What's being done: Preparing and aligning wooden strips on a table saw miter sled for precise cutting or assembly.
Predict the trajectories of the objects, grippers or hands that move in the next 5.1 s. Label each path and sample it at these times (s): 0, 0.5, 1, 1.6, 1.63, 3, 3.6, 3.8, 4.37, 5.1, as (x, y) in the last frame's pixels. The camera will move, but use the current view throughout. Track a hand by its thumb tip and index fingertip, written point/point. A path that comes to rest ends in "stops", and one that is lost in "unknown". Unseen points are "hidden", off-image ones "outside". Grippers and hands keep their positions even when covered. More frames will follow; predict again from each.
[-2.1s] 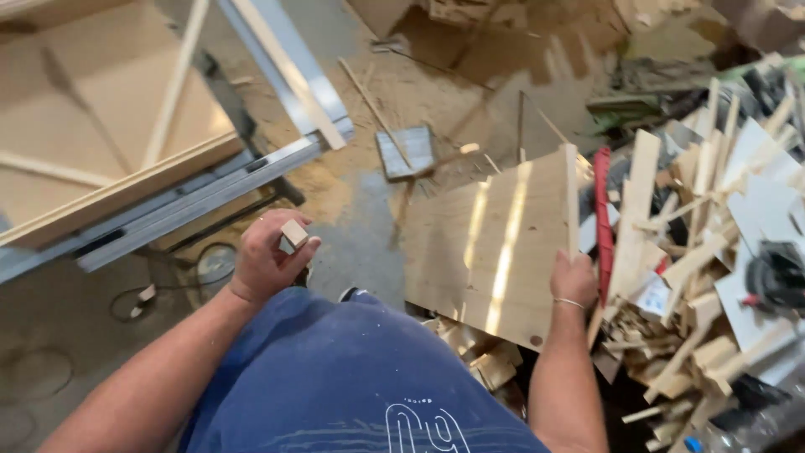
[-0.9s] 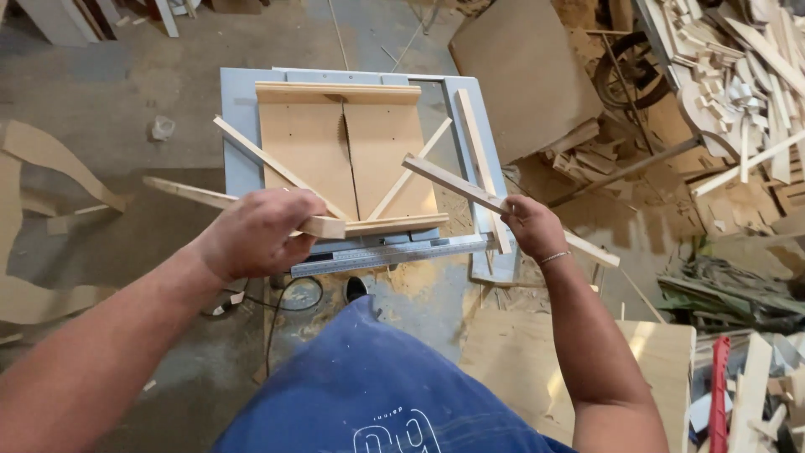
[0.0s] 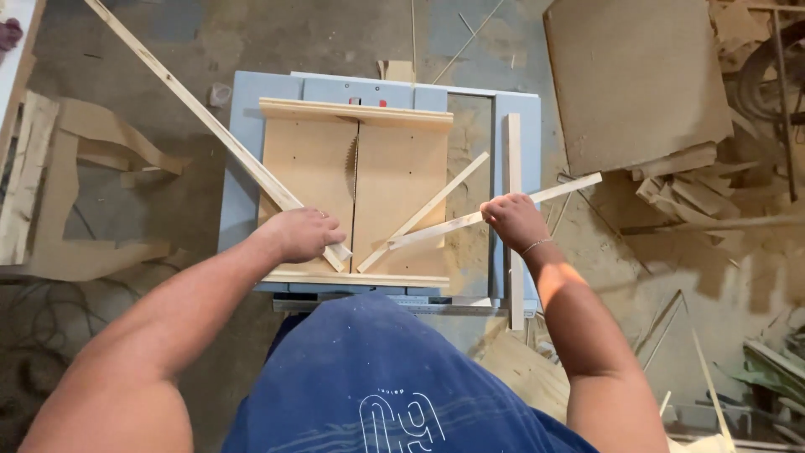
long wooden strip: (216, 128) (229, 128) (241, 135) (243, 147) (244, 147) (285, 169) (310, 156) (317, 161) (314, 161) (314, 178)
shorter wooden strip with knots: (496, 211) (483, 212) (473, 215) (506, 285) stops
blue table saw: (381, 195) (381, 195) (381, 195) (381, 195) (381, 195) (374, 212) (418, 238) stops
left hand: (321, 244)/(328, 241) (328, 250)/(328, 231) (334, 255)/(341, 227) (325, 264)/(322, 238) (326, 264)/(323, 238) (357, 270)/(353, 254) (377, 293)/(377, 272) (379, 299)/(379, 278) (364, 283)/(367, 269) (367, 305)/(373, 290)
right hand: (486, 219)/(489, 217) (476, 224)/(477, 219) (467, 217)/(460, 211) (481, 206)/(502, 185) (498, 209)/(521, 192) (553, 219)/(541, 244) (584, 279)/(572, 300) (583, 290)/(571, 308) (552, 330)/(563, 332) (412, 363)/(427, 358)

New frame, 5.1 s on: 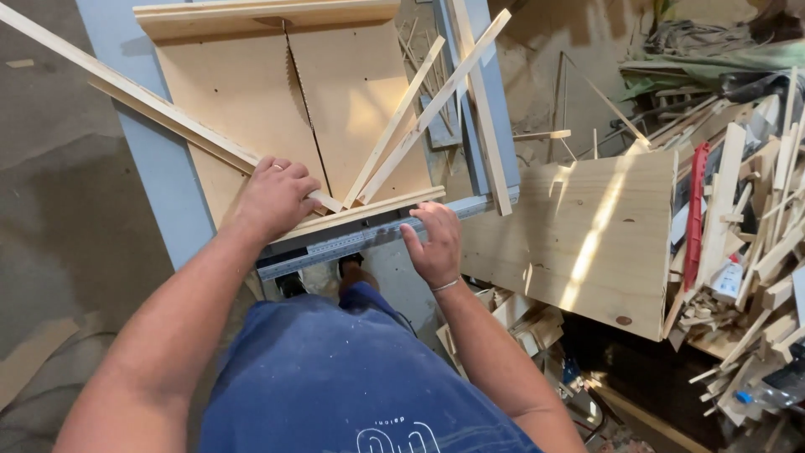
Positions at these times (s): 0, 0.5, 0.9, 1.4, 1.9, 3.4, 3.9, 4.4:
long wooden strip: (145, 101) (189, 112) (189, 117) (162, 93) (134, 94) hidden hidden hidden
wooden miter sled: (303, 116) (309, 109) (305, 107) (311, 110) (313, 120) hidden hidden (328, 160)
left hand: (319, 208)/(314, 191) (313, 198)/(308, 182) (312, 199)/(306, 182) (336, 219)/(310, 181) (317, 244)/(313, 190) unknown
right hand: (399, 224)/(410, 211) (385, 201)/(395, 184) (381, 205)/(387, 190) (386, 207)/(387, 191) (378, 251)/(378, 228) (257, 216)/(255, 213) (255, 221)/(255, 220) (252, 238)/(256, 239)

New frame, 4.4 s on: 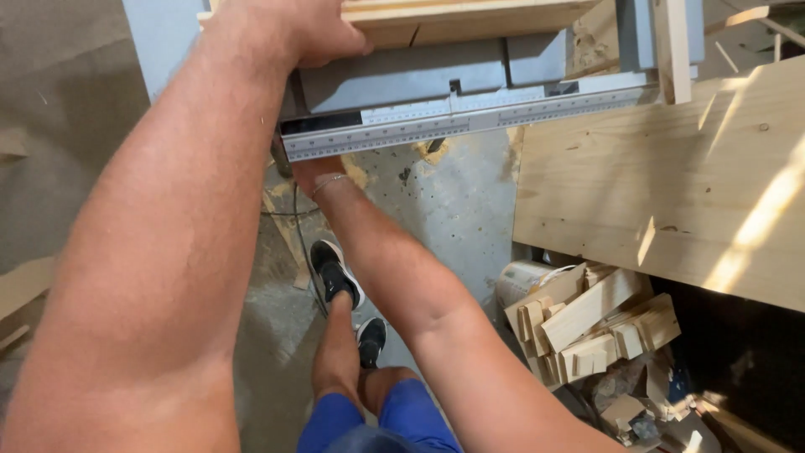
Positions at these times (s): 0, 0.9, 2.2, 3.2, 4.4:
wooden miter sled: (409, 15) outside outside outside outside
left hand: (361, 47)/(334, 17) (344, 57)/outside outside outside outside
right hand: (292, 149)/(298, 154) (478, 43)/outside outside outside outside

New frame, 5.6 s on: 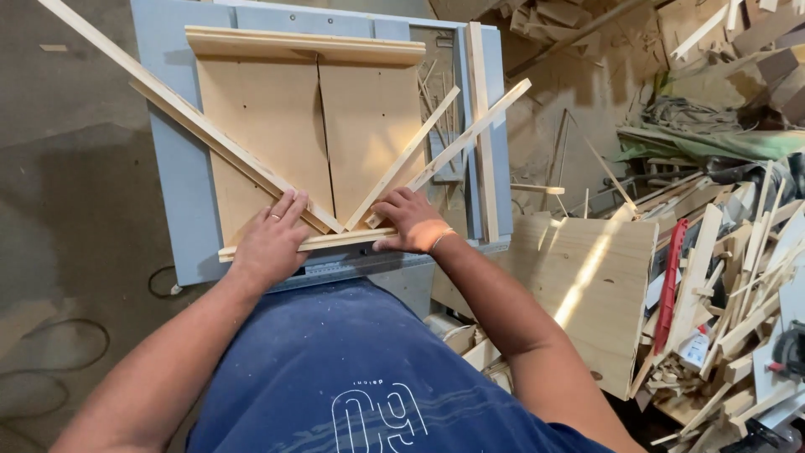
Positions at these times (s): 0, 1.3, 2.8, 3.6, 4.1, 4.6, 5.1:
long wooden strip: (182, 109) (170, 104) (179, 100) (186, 108) (190, 115) (204, 121) (214, 126)
shorter wooden strip with knots: (449, 152) (453, 155) (453, 155) (456, 143) (417, 139) (418, 133) (414, 139)
left hand: (310, 254)/(305, 236) (317, 235)/(309, 215) (282, 194)/(284, 175) (280, 191)/(284, 178) (291, 205)/(289, 175) (291, 205)/(290, 171) (302, 210)/(291, 172)
right hand: (376, 248)/(376, 213) (346, 233)/(346, 231) (328, 238)/(340, 238) (440, 169)/(437, 156) (397, 177)/(395, 157) (385, 182)/(390, 154) (377, 185)/(377, 181)

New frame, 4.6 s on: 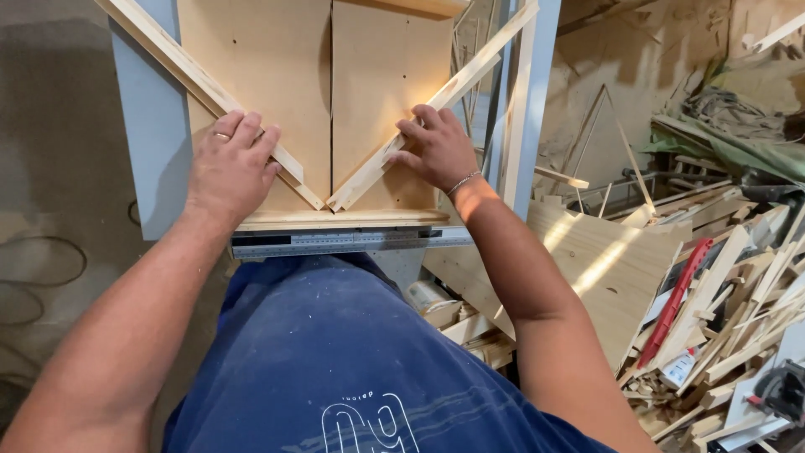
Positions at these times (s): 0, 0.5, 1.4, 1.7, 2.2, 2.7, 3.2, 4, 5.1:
long wooden strip: (170, 53) (183, 62) (189, 75) (181, 65) (179, 58) (183, 60) (192, 71) (194, 73) (187, 70)
shorter wooden strip with knots: (438, 104) (431, 111) (426, 126) (420, 129) (423, 120) (421, 121) (416, 126) (412, 131) (418, 127)
left hand: (275, 170)/(277, 131) (287, 180)/(277, 134) (273, 244)/(285, 160) stops
right hand: (389, 159)/(400, 125) (379, 160)/(380, 156) (375, 238)/(360, 172) (376, 236)/(352, 184) (374, 234)/(351, 181) (365, 197)/(362, 166) (357, 176)/(366, 172) (368, 175)/(357, 172) (363, 193)/(358, 167)

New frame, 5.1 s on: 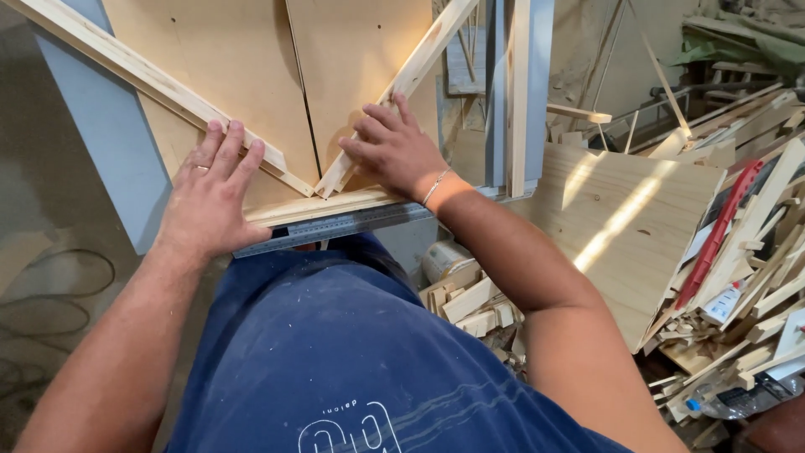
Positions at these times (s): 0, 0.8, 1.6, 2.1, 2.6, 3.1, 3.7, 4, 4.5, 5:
long wooden strip: (126, 63) (135, 67) (130, 62) (96, 48) (94, 46) (90, 39) (72, 6) outside outside outside
shorter wooden strip with knots: (405, 83) (402, 81) (404, 79) (410, 69) (410, 67) (408, 65) (404, 50) (403, 44) (404, 23) (394, 16)
wooden miter sled: (299, 73) (299, 73) (299, 73) (299, 73) (299, 73) (290, 58) (282, 29) (282, 24) (284, 7) outside
left hand: (267, 235)/(260, 146) (266, 235)/(261, 143) (265, 237)/(260, 145) (262, 238)/(258, 147) (260, 240)/(256, 148) (260, 237)/(254, 145) (254, 214)/(246, 117) (255, 210)/(247, 112) (253, 194)/(243, 94) (248, 173)/(240, 73)
right hand: (356, 169)/(344, 141) (353, 160)/(343, 140) (345, 212)/(336, 136) (375, 212)/(342, 147) (363, 175)/(347, 140) (334, 191)/(336, 146) (375, 181)/(335, 125) (373, 185)/(329, 133) (370, 167)/(326, 115) (365, 152)/(323, 98)

